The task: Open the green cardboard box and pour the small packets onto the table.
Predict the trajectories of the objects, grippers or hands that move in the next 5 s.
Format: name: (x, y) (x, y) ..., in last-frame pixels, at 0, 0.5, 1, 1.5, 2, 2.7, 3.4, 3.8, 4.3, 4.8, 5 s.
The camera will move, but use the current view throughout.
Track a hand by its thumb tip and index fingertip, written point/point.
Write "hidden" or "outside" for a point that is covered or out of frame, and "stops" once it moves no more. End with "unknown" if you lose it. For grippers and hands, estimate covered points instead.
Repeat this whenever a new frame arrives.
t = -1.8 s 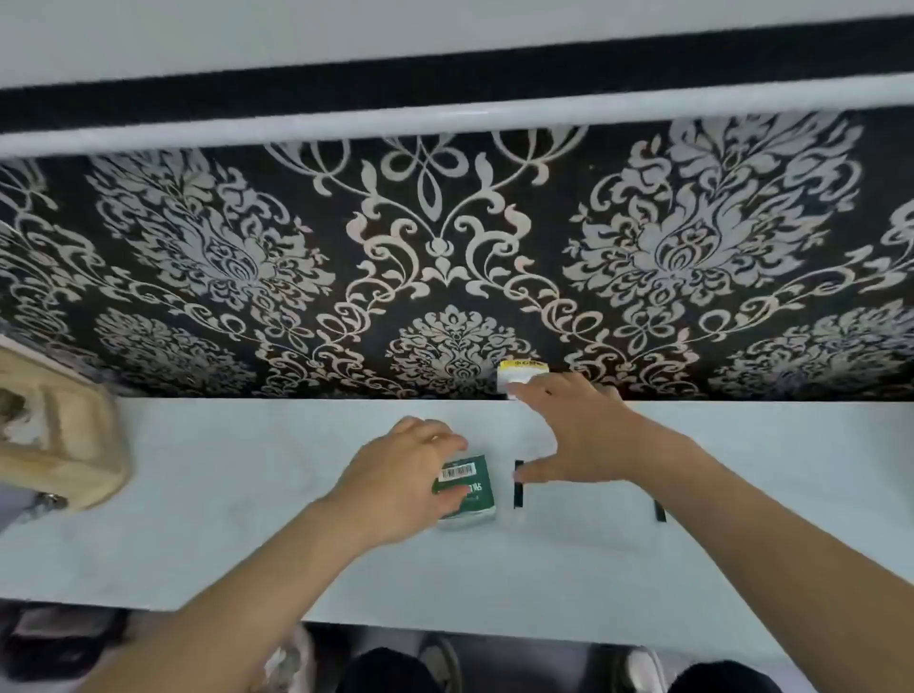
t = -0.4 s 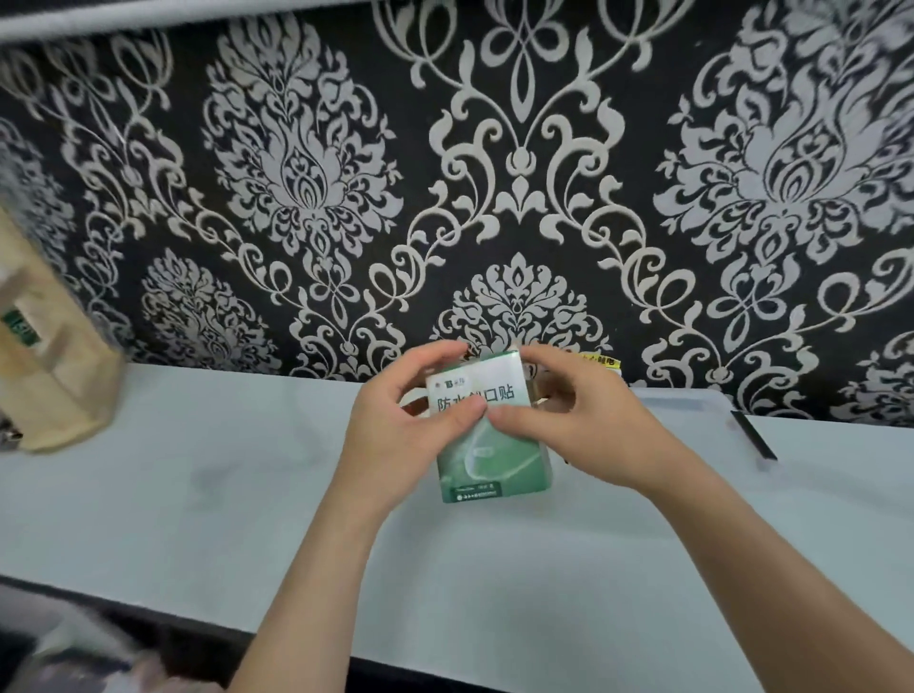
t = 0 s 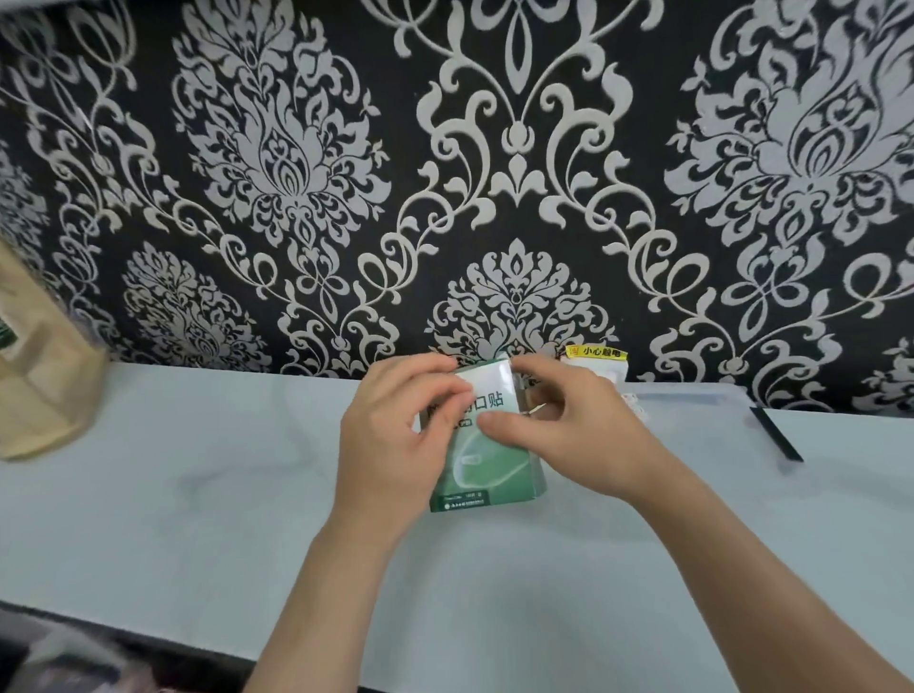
green cardboard bandage box: (483, 436) (500, 460) (505, 495) (505, 498) (486, 492) (495, 484) (455, 471) (456, 470) (472, 440) (451, 417) (451, 417)
heap of small white-green packets: hidden hidden (505, 488) (482, 477) (462, 467) (489, 458) (436, 452) (426, 458) (365, 425) (363, 521) (363, 521)
left hand: (463, 385)/(465, 384) (449, 397)/(464, 408) (475, 418)/(443, 381) (523, 494)/(472, 398) (428, 413)/(436, 371) (447, 441)/(457, 389) (414, 442)/(425, 435) (415, 445)/(427, 438) (338, 389)/(350, 390) (391, 416)/(402, 400) (425, 406)/(422, 399)
right hand: (479, 420)/(485, 374) (486, 462)/(491, 393) (508, 382)/(515, 415) (484, 444)/(509, 423) (464, 450)/(501, 363) (538, 411)/(524, 401) (447, 492)/(459, 403) (449, 494)/(452, 384) (482, 455)/(454, 368) (470, 438)/(441, 360) (476, 439)/(444, 367)

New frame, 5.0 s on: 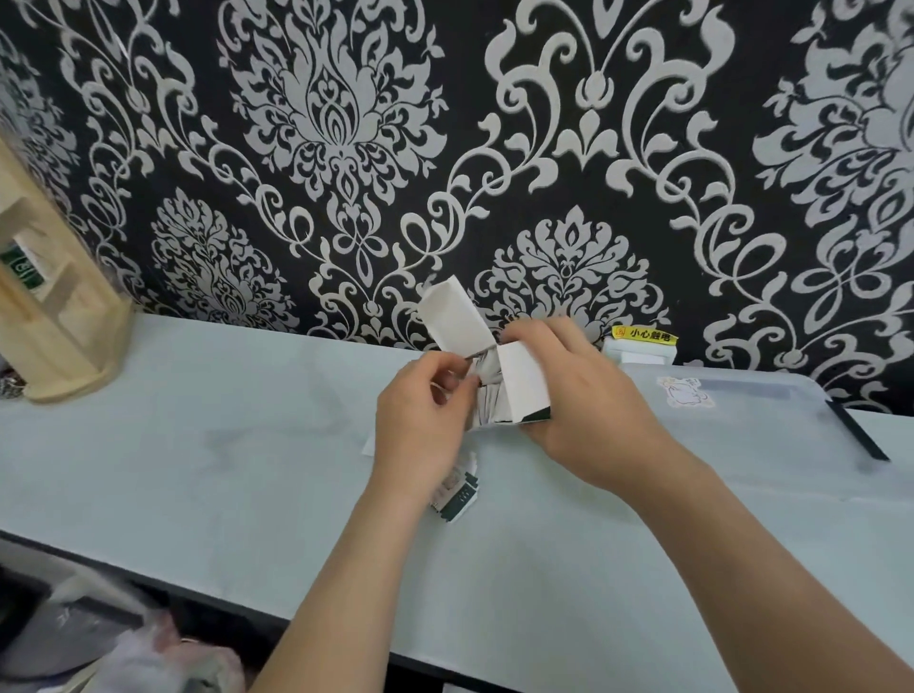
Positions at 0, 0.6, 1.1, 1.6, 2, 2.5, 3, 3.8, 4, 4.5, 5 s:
green cardboard bandage box: (503, 389) (506, 376) (491, 369) (490, 378) (491, 382) (521, 354) (505, 345) (440, 362) (444, 383) (415, 386) (407, 399)
left hand: (474, 375)/(472, 368) (347, 376)/(354, 367) (418, 387)/(453, 377) (475, 365)/(481, 352) (478, 370)/(482, 359) (368, 365)/(379, 348) (382, 381)/(415, 376) (464, 418)/(418, 321) (464, 437)/(445, 338) (405, 424)/(400, 339) (395, 432)/(387, 350)
right hand: (526, 414)/(501, 335) (528, 413)/(527, 332) (513, 402)/(517, 323) (503, 405)/(497, 333) (499, 410)/(484, 334) (528, 395)/(552, 319) (511, 387)/(534, 307) (511, 346)/(516, 324) (493, 375)/(470, 362) (525, 378)/(520, 381) (520, 474)/(523, 429)

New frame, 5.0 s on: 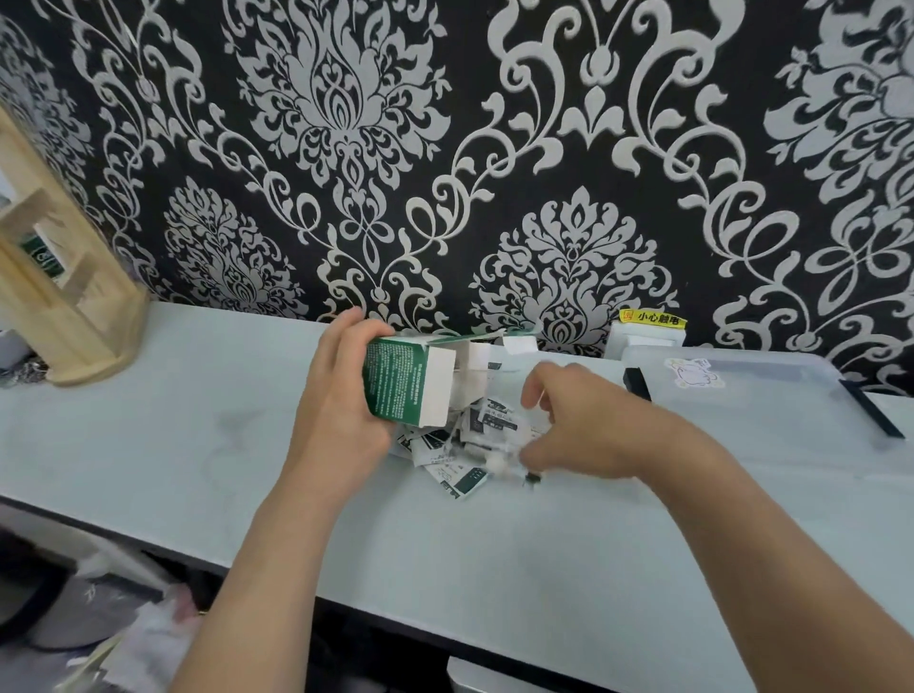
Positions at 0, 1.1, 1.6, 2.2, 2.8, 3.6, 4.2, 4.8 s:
green cardboard bandage box: (411, 380) (430, 357) (429, 327) (434, 314) (481, 310) (527, 308) (540, 338) (568, 332)
left hand: (400, 413)/(391, 332) (410, 366)/(415, 357) (419, 384)/(411, 380) (432, 392)/(389, 358) (448, 410)/(403, 345) (445, 403)/(454, 363) (483, 386)/(502, 371) (551, 394)/(524, 367)
right hand: (522, 453)/(526, 409) (463, 362)/(479, 365) (464, 380)/(469, 368) (451, 355)/(462, 351) (491, 339)/(511, 325) (543, 314)/(566, 322) (567, 338)/(574, 335) (594, 323)/(604, 331)

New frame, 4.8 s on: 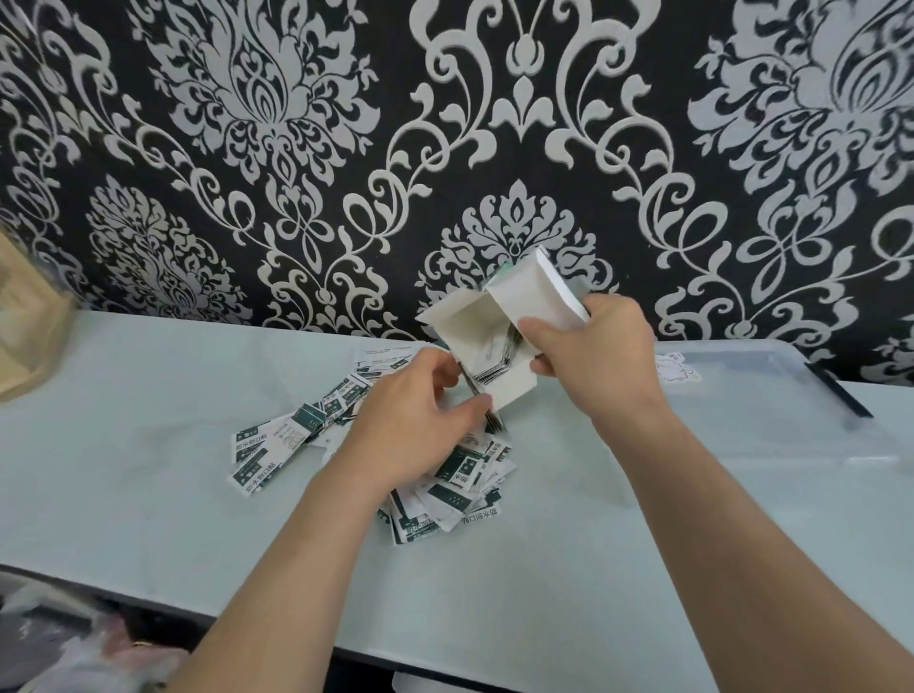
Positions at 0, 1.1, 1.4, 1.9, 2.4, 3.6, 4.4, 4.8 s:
green cardboard bandage box: (503, 329) (405, 317) (415, 319) (422, 314) (434, 307) (443, 264) (274, 338) (272, 348)
left hand: (488, 392)/(463, 366) (425, 355)/(406, 373) (389, 358)/(386, 374) (364, 390)/(378, 389) (437, 408)/(415, 385) (392, 316)/(392, 292) (208, 337)/(225, 341) (200, 318)/(183, 280)
right hand: (528, 319)/(539, 327) (445, 352)/(460, 345) (443, 348)/(454, 342) (424, 362)/(441, 367) (434, 358)/(447, 364) (466, 317)/(473, 295) (307, 318)/(318, 347) (316, 324)/(317, 355)

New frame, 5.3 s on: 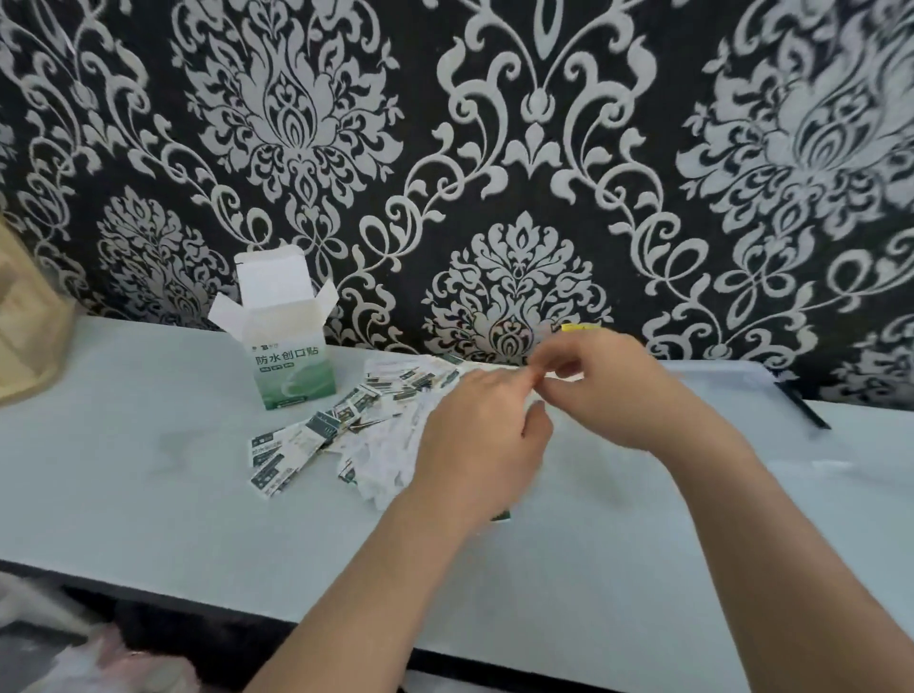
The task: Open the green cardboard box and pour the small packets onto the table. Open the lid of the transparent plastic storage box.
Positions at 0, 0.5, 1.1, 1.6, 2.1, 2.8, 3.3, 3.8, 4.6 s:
transparent lid with sticker: (721, 396) (642, 401) (632, 401) (630, 400) (624, 402) (635, 378) (661, 351) (878, 369) hidden
transparent storage box with black latches: (718, 421) (718, 421) (718, 421) (718, 421) (718, 421) (718, 421) (718, 421) (676, 408) (669, 412)
left hand: (539, 392)/(545, 359) (610, 393)/(598, 398) (549, 383)/(554, 378) (556, 377)/(546, 415) (548, 404)/(552, 368) (585, 338)/(589, 348) (576, 331)/(599, 333) (654, 430)/(649, 431) (632, 401)/(657, 402)
right hand: (537, 380)/(520, 377) (756, 400)/(749, 406) (767, 385)/(747, 401) (751, 385)/(765, 409) (725, 381)/(724, 395) (723, 377)/(716, 369) (749, 350)/(745, 358) outside/(905, 358) (659, 409)/(674, 451)

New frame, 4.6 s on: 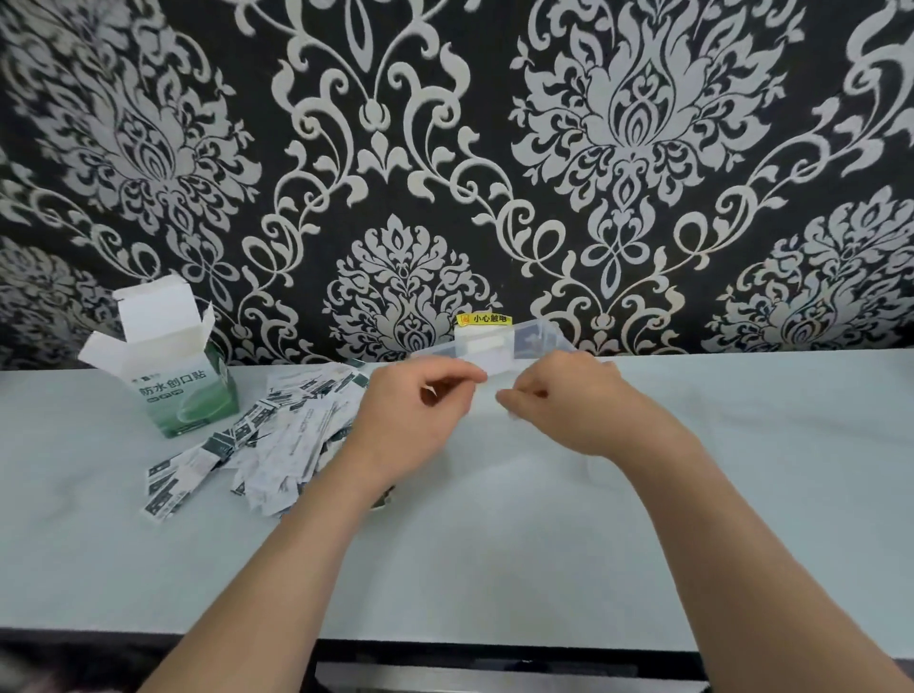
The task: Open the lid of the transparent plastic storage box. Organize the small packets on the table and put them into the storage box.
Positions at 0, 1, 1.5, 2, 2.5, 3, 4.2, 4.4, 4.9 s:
small stack of white-green packets: hidden hidden (316, 407) (291, 372) (287, 384) (328, 375) (363, 385) (365, 379) (380, 362)
left hand: (469, 381)/(488, 378) (328, 446)/(325, 443) (311, 425)/(305, 409) (273, 382)/(280, 401) (288, 387)/(280, 369) (336, 385)/(326, 361) (347, 346)/(362, 319) (334, 339)/(350, 297) (329, 322)/(370, 345)
right hand: (499, 384)/(520, 420) (358, 466)/(369, 450) (365, 457)/(375, 441) (380, 416)/(391, 426) (352, 423)/(366, 429) (332, 372)/(325, 398) (352, 327)/(317, 374) (357, 341)/(326, 375) (346, 348)/(336, 385)

